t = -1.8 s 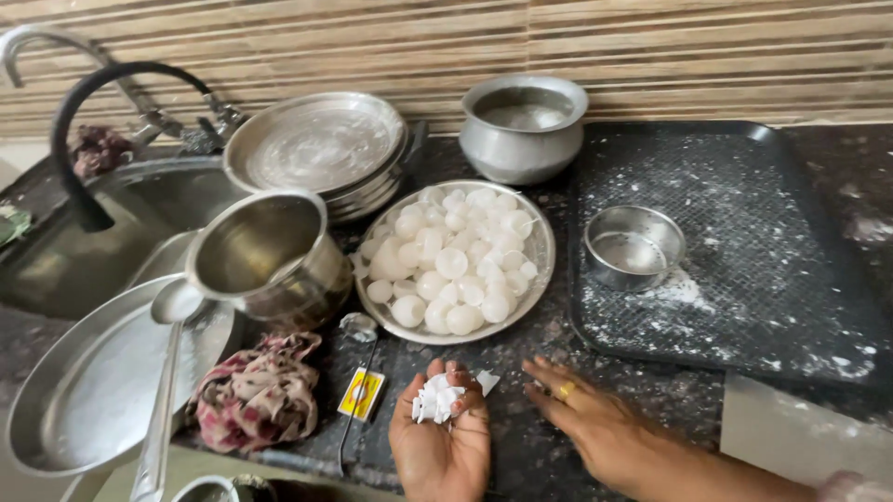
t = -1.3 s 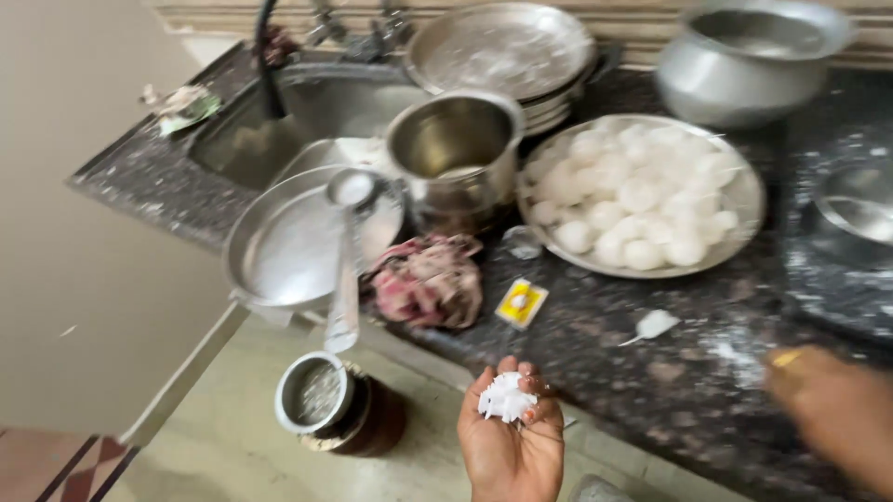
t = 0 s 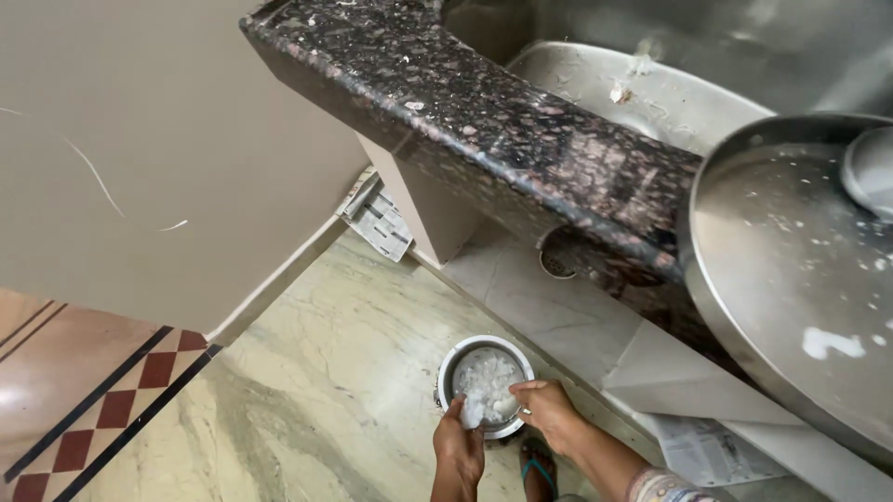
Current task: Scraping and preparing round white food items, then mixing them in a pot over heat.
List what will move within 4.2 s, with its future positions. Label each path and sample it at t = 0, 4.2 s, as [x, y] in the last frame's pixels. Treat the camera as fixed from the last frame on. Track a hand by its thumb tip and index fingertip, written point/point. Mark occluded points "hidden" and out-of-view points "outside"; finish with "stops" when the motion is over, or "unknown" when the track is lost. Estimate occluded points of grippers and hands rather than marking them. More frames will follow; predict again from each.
left hand: [457, 402]/[467, 392] [510, 490]/[508, 491]
right hand: [515, 394]/[507, 392] [519, 430]/[525, 434]

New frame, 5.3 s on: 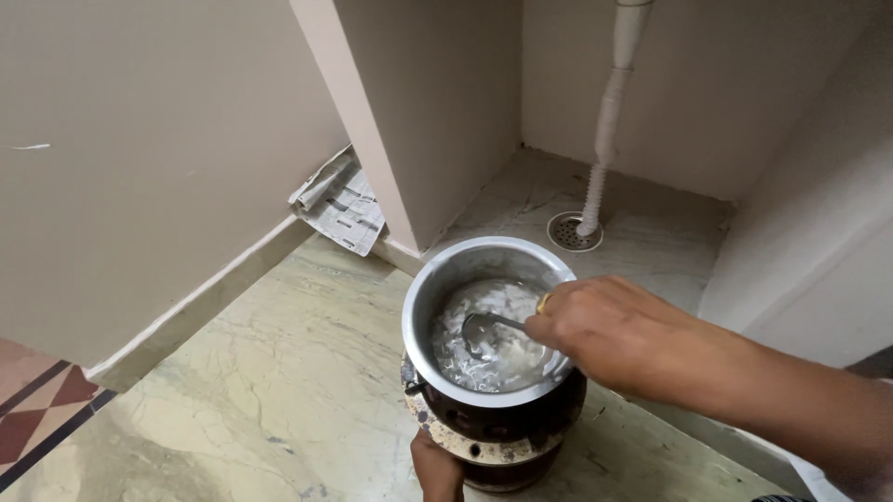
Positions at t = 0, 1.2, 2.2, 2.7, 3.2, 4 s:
small steel stirring spoon: [495, 322] [476, 315] [489, 329] [480, 322] [472, 314] [485, 321]
left hand: [454, 421]/[452, 411] [414, 420]/[428, 399] [436, 421]/[446, 412] [441, 428]/[443, 418] [429, 416]/[435, 405] [440, 426]/[438, 420]

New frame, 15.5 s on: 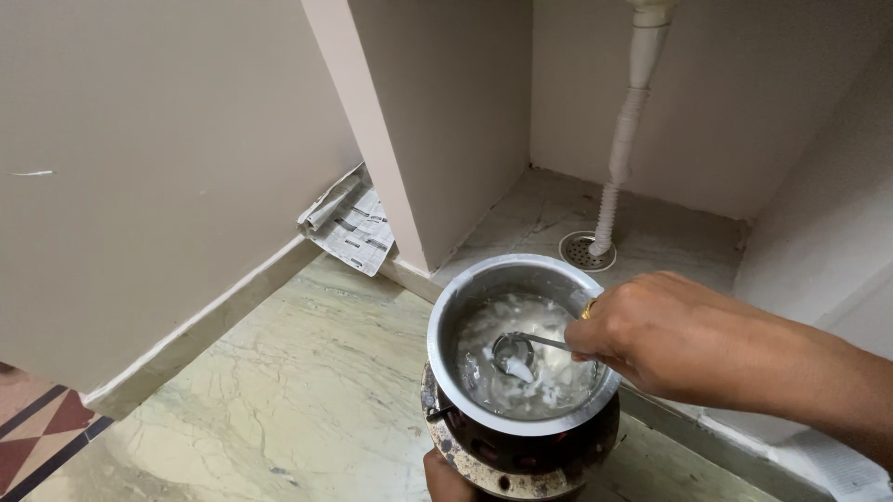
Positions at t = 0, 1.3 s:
small steel stirring spoon: [530, 342] [505, 339]
right hand: [602, 348]/[598, 361] [555, 351]/[541, 353]

